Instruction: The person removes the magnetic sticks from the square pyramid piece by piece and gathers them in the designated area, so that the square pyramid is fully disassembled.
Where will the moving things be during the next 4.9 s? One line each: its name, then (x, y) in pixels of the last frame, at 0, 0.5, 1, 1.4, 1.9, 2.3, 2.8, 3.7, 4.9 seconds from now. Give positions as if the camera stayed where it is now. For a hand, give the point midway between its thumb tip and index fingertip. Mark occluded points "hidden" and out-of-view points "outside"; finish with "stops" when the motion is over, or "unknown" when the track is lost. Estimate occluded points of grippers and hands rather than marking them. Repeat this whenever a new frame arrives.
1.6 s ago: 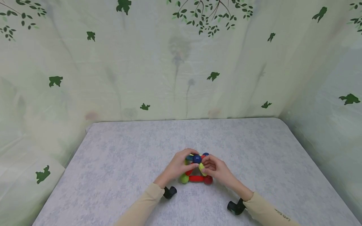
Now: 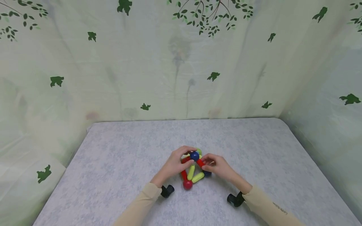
dark blue magnetic ball: (195, 156) (194, 159) (193, 156) (193, 157) (191, 158) (191, 159) (193, 159) (190, 158) (183, 151)
lime green magnetic stick: (191, 173) (186, 174) (185, 173) (185, 173) (180, 173) (181, 170) (182, 165) (185, 167) (188, 166)
red magnetic stick: (201, 164) (199, 169) (198, 169) (198, 171) (192, 174) (191, 176) (187, 176) (185, 178) (190, 179)
light blue magnetic stick: (194, 157) (200, 157) (199, 158) (200, 159) (198, 162) (198, 164) (200, 167) (200, 179) (205, 179)
red magnetic stick: (186, 159) (186, 160) (185, 158) (185, 159) (184, 159) hidden hidden (195, 162) (199, 165)
dark blue magnetic ball: (207, 173) (204, 179) (202, 182) (202, 181) (194, 186) (191, 188) (184, 186) (179, 187) (183, 187)
lime green magnetic stick: hidden hidden hidden (203, 168) (199, 174) (198, 177) (195, 180) (191, 187) (196, 188)
left hand: (190, 156) (192, 159) (190, 156) (191, 157) (189, 157) (190, 160) (189, 158) (187, 158) (179, 150)

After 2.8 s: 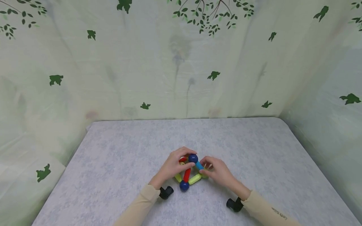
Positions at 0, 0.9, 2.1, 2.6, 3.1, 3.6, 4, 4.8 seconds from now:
dark blue magnetic ball: (193, 159) (190, 157) (183, 150) (181, 142) (183, 136) (185, 133) (186, 134) (186, 138)
light blue magnetic stick: (200, 166) (200, 178) (205, 179) stops
red magnetic stick: hidden (195, 162) (199, 165) (199, 165) (203, 164) stops
lime green magnetic stick: (195, 180) (191, 187) (197, 188) stops
left hand: (189, 158) (187, 157) (179, 150) (177, 140) (179, 135) (181, 132) (179, 132) (176, 153)

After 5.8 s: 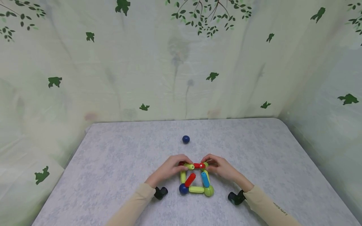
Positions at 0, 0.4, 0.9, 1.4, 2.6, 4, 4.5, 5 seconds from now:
lime green magnetic stick: (189, 166) (187, 157) (171, 151) (158, 144) stops
red magnetic stick: (190, 180) (190, 180) (190, 180) (190, 180) (190, 180) (192, 180) (183, 171) (161, 154)
left hand: (186, 167) (184, 159) (168, 151) (156, 144) (155, 140) (189, 181) (180, 172) (158, 155)

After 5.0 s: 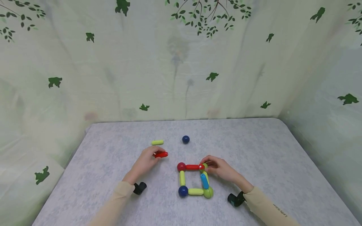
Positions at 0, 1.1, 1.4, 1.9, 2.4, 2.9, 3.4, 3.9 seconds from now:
red magnetic stick: (161, 154) (157, 146) stops
light blue magnetic stick: (205, 181) (205, 181) (203, 181) (198, 179) (192, 178) (187, 178) (187, 176) (171, 161)
red magnetic stick: (201, 168) (201, 168) (201, 167) (204, 167) (203, 169) (202, 173) (202, 172) (202, 178)
dark blue magnetic ball: (183, 191) (183, 191) (181, 189) (178, 175) (178, 164) (180, 163) (181, 163) (183, 164)
lime green magnetic stick: (196, 191) (196, 191) (194, 191) (187, 183) (183, 178) (183, 177) stops
left hand: (158, 155) (152, 146) (155, 147) (169, 157) (187, 177) (185, 180) (184, 177) (167, 161)
right hand: (197, 166) (197, 166) (198, 166) (201, 168) (201, 174) (203, 176) (196, 159) (198, 162)

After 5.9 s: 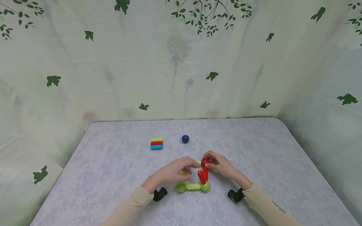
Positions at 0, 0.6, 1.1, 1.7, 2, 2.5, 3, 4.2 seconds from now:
red magnetic stick: (201, 177) (202, 179) (195, 176) (162, 156) (158, 151) stops
left hand: (191, 172) (199, 181) (194, 176) (163, 156) (157, 152) (154, 150) (157, 150) (180, 166)

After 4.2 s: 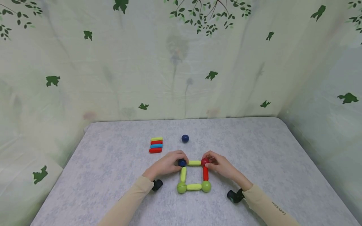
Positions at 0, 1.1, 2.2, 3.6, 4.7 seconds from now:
dark blue magnetic ball: (182, 163) (179, 143) stops
lime green magnetic stick: (183, 175) (183, 175) (183, 175) (170, 164) (156, 155)
left hand: (180, 165) (176, 143) (177, 160) (166, 165) (151, 155)

